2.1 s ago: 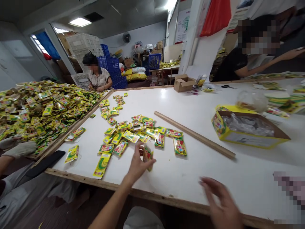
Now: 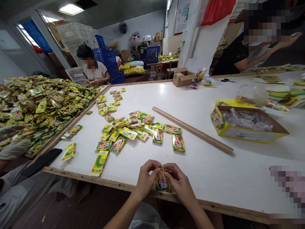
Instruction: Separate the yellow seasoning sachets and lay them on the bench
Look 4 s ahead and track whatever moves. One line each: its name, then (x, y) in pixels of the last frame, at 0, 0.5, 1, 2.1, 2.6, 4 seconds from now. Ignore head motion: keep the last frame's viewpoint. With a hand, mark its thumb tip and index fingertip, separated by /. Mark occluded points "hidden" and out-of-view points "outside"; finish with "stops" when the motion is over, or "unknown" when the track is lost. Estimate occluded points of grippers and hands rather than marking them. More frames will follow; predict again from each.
yellow-green seasoning sachet: (118, 145) (119, 145) (152, 166) (164, 177) (163, 179) hidden
yellow-green seasoning sachet: (100, 162) (100, 162) (100, 162) (100, 162) (100, 162) (147, 169)
left hand: (161, 169)/(163, 167) (120, 149)/(115, 140) (138, 168)/(150, 156) (162, 169)/(160, 159) (162, 165)/(162, 164) (146, 172)/(146, 166)

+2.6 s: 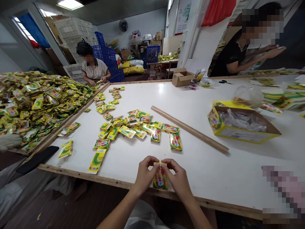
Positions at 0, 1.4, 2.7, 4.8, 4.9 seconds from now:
yellow-green seasoning sachet: (97, 160) (144, 166) (162, 176) hidden hidden
yellow-green seasoning sachet: (102, 144) (102, 144) (102, 144) (117, 145) (126, 151)
left hand: (160, 163)/(160, 162) (143, 169)/(143, 164) (161, 168)/(157, 164) (113, 145)/(112, 146) (124, 151)/(123, 151)
right hand: (162, 163)/(161, 162) (168, 179)/(167, 167) (166, 163)/(167, 161) unknown

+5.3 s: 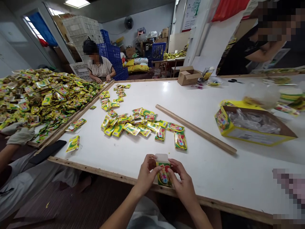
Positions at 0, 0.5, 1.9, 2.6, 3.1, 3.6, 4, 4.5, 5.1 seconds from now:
yellow-green seasoning sachet: (132, 129) (132, 129) (132, 129) (164, 170) (162, 171) (162, 172) (161, 173) hidden hidden
yellow-green seasoning sachet: (161, 134) (161, 134) (161, 134) (161, 134) (161, 134) (161, 134) (161, 134) (161, 134) (173, 155)
left hand: (162, 167)/(158, 159) (165, 164)/(164, 158) (135, 139)/(136, 129) (162, 164)/(161, 156) (161, 161)/(158, 152) (161, 160)/(161, 159) (160, 160)/(160, 161) (163, 145)/(159, 139) (170, 167)/(164, 154)
right hand: (170, 168)/(168, 161) (174, 163)/(173, 157) unknown

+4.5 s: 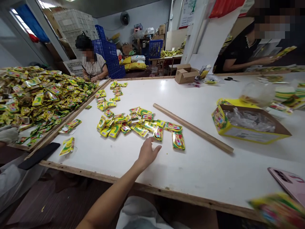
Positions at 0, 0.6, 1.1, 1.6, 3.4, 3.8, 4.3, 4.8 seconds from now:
yellow-green seasoning sachet: (158, 134) (171, 157) (163, 176) (165, 178) hidden hidden hidden hidden
yellow-green seasoning sachet: (141, 130) (141, 130) (141, 130) (141, 130) (158, 155) (164, 176) stops
left hand: (161, 146)/(157, 139) (168, 169)/(162, 155) (162, 169)/(163, 166) (163, 165)/(164, 164) (153, 142)/(154, 145) (160, 162)/(157, 159) (159, 164)/(159, 161) (161, 164)/(161, 162)

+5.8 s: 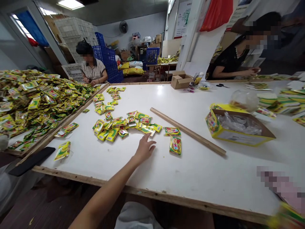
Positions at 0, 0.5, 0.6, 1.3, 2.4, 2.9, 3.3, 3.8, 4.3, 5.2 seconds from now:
yellow-green seasoning sachet: (148, 130) (156, 150) (158, 159) (160, 179) (164, 181) hidden hidden hidden hidden hidden
yellow-green seasoning sachet: (123, 133) (123, 133) (123, 133) (123, 133) (123, 133) (123, 133) (129, 142) (147, 160) (159, 176) (157, 179)
yellow-green seasoning sachet: (112, 134) (112, 134) (112, 134) (112, 134) (112, 134) (112, 134) (114, 139) stops
left hand: (154, 146)/(157, 144) (153, 146)/(153, 140) (155, 153)/(155, 147) (160, 168)/(158, 162) (159, 168)/(161, 166) (131, 139)/(127, 131) (133, 151)/(134, 151) (149, 166)/(143, 152) (158, 175)/(156, 161) (156, 166)/(157, 166)

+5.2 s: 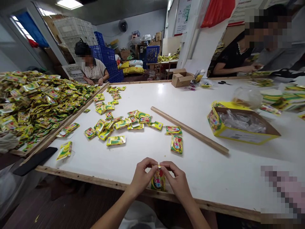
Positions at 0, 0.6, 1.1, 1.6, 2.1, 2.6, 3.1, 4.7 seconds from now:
yellow-green seasoning sachet: (116, 141) (116, 141) (116, 141) (136, 163) (145, 161) (157, 176) (155, 178) hidden
yellow-green seasoning sachet: hidden hidden hidden (132, 144) (131, 144) (131, 144) (131, 144) (152, 162)
yellow-green seasoning sachet: (90, 133) (90, 133) (90, 132) (111, 143) stops
bunch of yellow seasoning sachets: (104, 129) (104, 129) (104, 128) (128, 133) stops
left hand: (158, 166)/(159, 166) (155, 168)/(157, 163) (103, 123)/(102, 122) (130, 138)/(126, 131) (145, 161)/(147, 158) (155, 168)/(156, 167) (154, 166)/(155, 166) (148, 156)/(145, 152)
right hand: (162, 167)/(160, 167) (171, 173)/(169, 170) unknown

